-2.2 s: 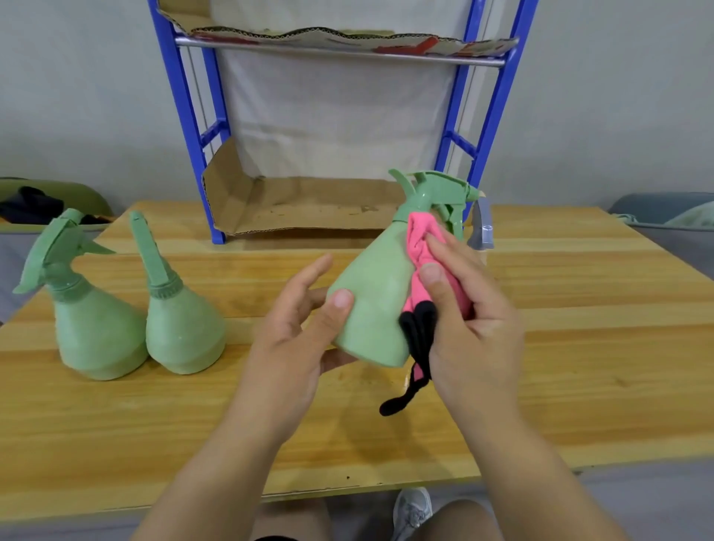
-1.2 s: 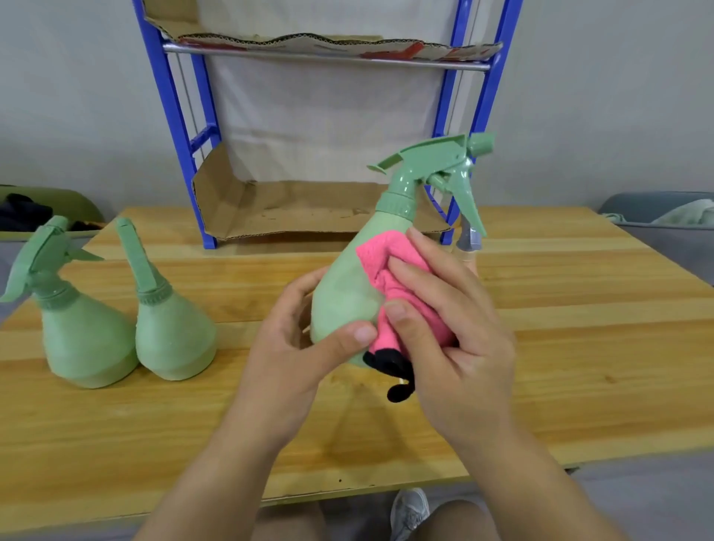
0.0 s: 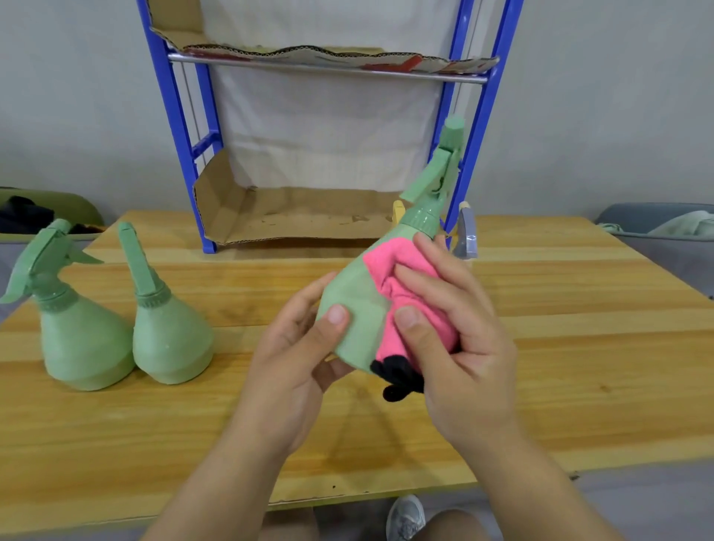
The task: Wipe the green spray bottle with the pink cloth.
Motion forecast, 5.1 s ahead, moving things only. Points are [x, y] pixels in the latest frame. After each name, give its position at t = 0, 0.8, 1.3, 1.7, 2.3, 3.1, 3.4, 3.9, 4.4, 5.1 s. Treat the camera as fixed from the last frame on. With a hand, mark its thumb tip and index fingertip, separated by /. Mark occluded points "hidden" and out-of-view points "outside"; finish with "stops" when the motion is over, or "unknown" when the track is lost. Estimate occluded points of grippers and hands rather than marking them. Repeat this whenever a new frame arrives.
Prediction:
green spray bottle with black label: [368, 284] [390, 280] [394, 284] [382, 264] [375, 271] [384, 272] [359, 273] [352, 269] [376, 273] [378, 270]
pink cloth with black trim: [404, 303] [436, 286] [439, 295] [435, 325] [425, 332] [429, 334] [417, 329] [421, 329] [436, 341] [434, 336]
left hand: [363, 313]/[355, 272] [385, 342]/[387, 285] [400, 342]/[392, 291] [365, 300]/[377, 270] [391, 341]/[374, 281] [380, 304]/[372, 269] [380, 333]/[355, 279] [390, 326]/[370, 278] [376, 313]/[360, 275] [367, 299]/[369, 279]
right hand: [398, 301]/[399, 255] [441, 263]/[423, 229] [446, 265]/[433, 231] [449, 284]/[418, 269] [444, 291]/[399, 271] [447, 293]/[417, 268] [427, 305]/[417, 265] [432, 314]/[429, 265] [456, 290]/[423, 271] [450, 306]/[435, 268]

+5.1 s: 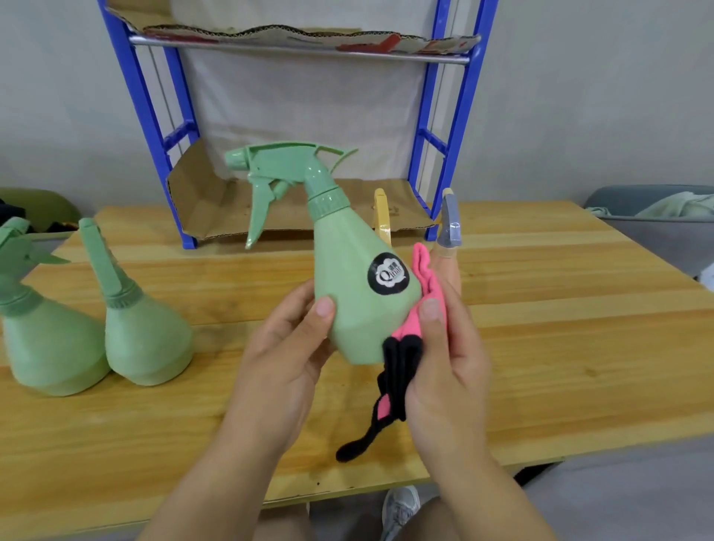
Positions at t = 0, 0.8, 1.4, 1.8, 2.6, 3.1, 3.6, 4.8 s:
green spray bottle with black label: [351, 262] [326, 289] [297, 296] [309, 280] [272, 262] stops
plain green spray bottle: [141, 321] [141, 321] [141, 321] [141, 321] [141, 321] [141, 321] [144, 319] [230, 366]
pink cloth with black trim: [413, 329] [393, 335] [420, 333] [415, 328] [376, 337] [286, 339] [282, 325] [243, 309]
left hand: [340, 293]/[344, 272] [358, 333]/[346, 290] [321, 340]/[286, 287] [315, 326]/[294, 281] [278, 352]/[269, 342] [140, 324]/[105, 299] [135, 294]/[119, 268] [229, 348]/[219, 317]
right hand: [427, 297]/[413, 258] [397, 314]/[390, 270] [403, 317]/[401, 289] [396, 315]/[394, 290] [352, 329]/[351, 298] [254, 345]/[260, 304] [261, 306]/[258, 284] [227, 300]/[208, 281]

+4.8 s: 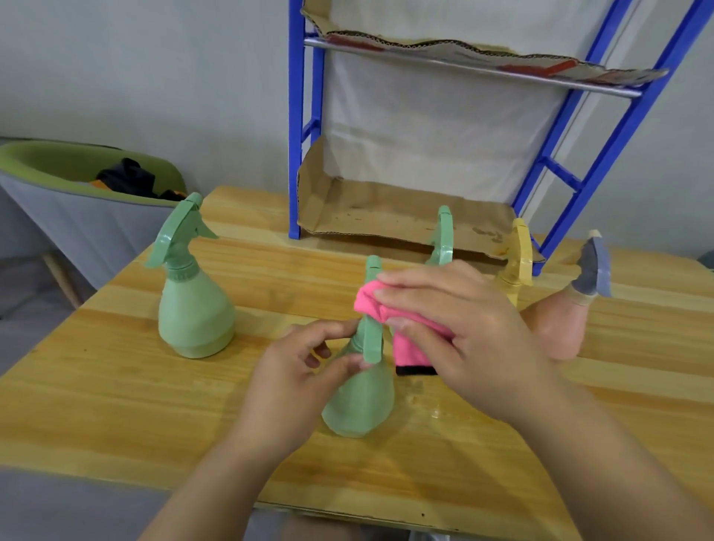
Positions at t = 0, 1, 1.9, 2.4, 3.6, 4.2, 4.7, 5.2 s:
plain green spray bottle: [363, 374] [366, 366] [347, 362] [344, 363] [350, 361] [346, 361] [345, 368] [340, 364]
pink cloth with black trim: [404, 326] [452, 361] [393, 346] [375, 364] [406, 350] [423, 381] [429, 362] [412, 374]
left hand: [374, 358]/[373, 327] [400, 363]/[376, 308] [344, 330]/[345, 308] [338, 338]/[353, 311] [356, 343]/[356, 327] [368, 408]/[345, 333] [357, 422]/[347, 339] [346, 368]/[344, 330]
right hand: [390, 313]/[372, 290] [439, 334]/[430, 304] [384, 314]/[390, 291] [367, 335]/[369, 321] [390, 318]/[396, 309] [412, 382]/[423, 325] [422, 340]/[437, 306] [402, 340]/[389, 314]

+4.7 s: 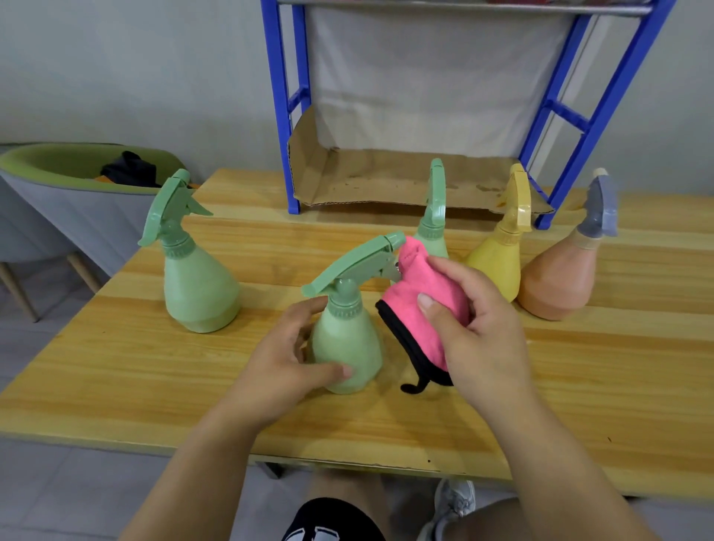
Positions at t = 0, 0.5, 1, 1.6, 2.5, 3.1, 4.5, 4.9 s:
plain green spray bottle: [346, 329] [339, 325] [342, 320] [343, 311] [326, 304] [322, 303] [342, 308] [342, 308]
pink cloth with black trim: [422, 312] [406, 327] [414, 360] [423, 352] [347, 301] [343, 319] [388, 357] [416, 368]
left hand: [356, 377]/[344, 301] [342, 326]/[339, 291] [340, 311]/[332, 278] [357, 303]/[339, 253] [320, 296]/[327, 280] [319, 297]/[328, 286] [367, 361]/[366, 335] [397, 363]/[408, 351]
right hand: [415, 293]/[424, 254] [395, 295]/[380, 270] [405, 330]/[390, 302] [416, 323]/[406, 296] [342, 300]/[346, 261] [329, 310]/[337, 272] [392, 345]/[413, 337] [417, 344]/[439, 311]

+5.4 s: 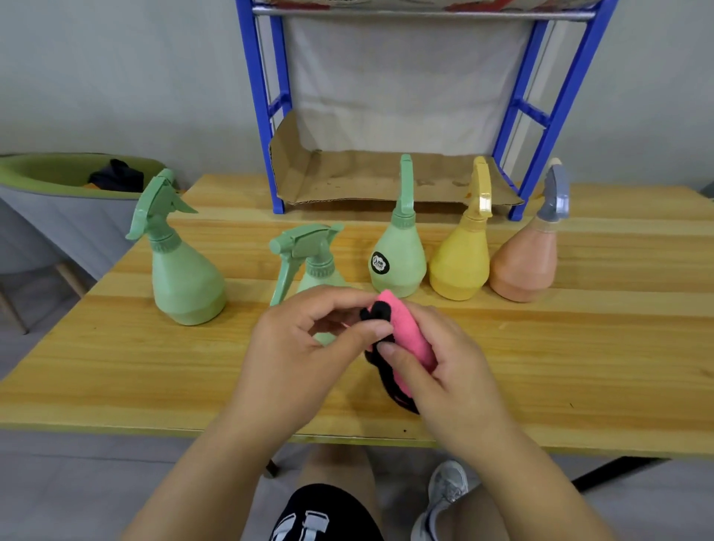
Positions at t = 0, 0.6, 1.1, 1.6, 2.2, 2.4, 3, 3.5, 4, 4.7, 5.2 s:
plain green spray bottle: [320, 284] [320, 284] [323, 289] [325, 263] [345, 248] [345, 246] [360, 239] [374, 237] [386, 223] [394, 229] [402, 242]
pink cloth with black trim: [402, 344] [404, 334] [403, 331] [389, 291] [405, 283] [397, 282] [410, 284] [425, 282] [436, 277] [440, 277] [451, 292]
left hand: [394, 327]/[391, 299] [342, 343]/[295, 288] [354, 332]/[315, 284] [366, 326]/[337, 266] [370, 317]/[358, 248] [363, 308]/[336, 255] [378, 310]/[349, 259] [363, 290]/[359, 261] [368, 288]/[370, 255] [343, 258]/[374, 250] [365, 284]/[381, 250]
right hand: [377, 341]/[372, 289] [405, 306]/[386, 294] [391, 304]/[394, 287] [369, 273]/[371, 239] [405, 248]/[395, 202] [396, 253]/[391, 204] [415, 246]/[409, 201] [429, 237]/[416, 202] [449, 231]/[425, 192] [446, 226]/[424, 192] [457, 232]/[416, 209]

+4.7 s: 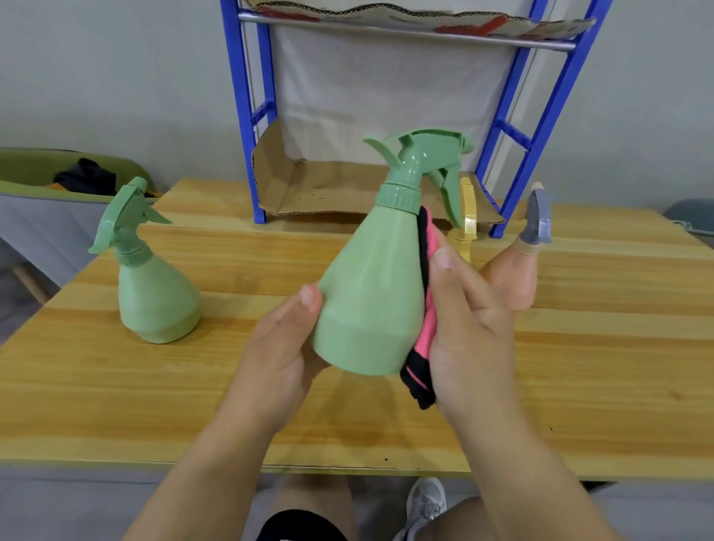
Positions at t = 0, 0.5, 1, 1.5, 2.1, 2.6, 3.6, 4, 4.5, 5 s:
plain green spray bottle: [382, 265] [390, 281] [392, 272] [400, 276] [404, 278] [398, 280] [364, 272] [368, 268] [371, 260] [396, 273]
pink cloth with black trim: [426, 307] [438, 324] [430, 313] [438, 316] [440, 321] [443, 326] [433, 342] [420, 342] [435, 315] [449, 335]
left hand: [327, 290]/[359, 275] [350, 320]/[367, 277] [403, 338]/[358, 271] [379, 310]/[375, 269] [395, 309]/[385, 275] [380, 338]/[379, 298] [370, 308]/[371, 276] [382, 309]/[372, 274] [408, 315]/[388, 273] [402, 316]/[406, 280]
right hand: [434, 256]/[411, 218] [445, 263]/[403, 236] [440, 258]/[406, 252] [448, 264]/[440, 221] [445, 266]/[433, 225] [442, 264]/[420, 229] [435, 295]/[416, 256] [438, 287]/[417, 251] [422, 302]/[456, 241] [456, 289]/[455, 255]

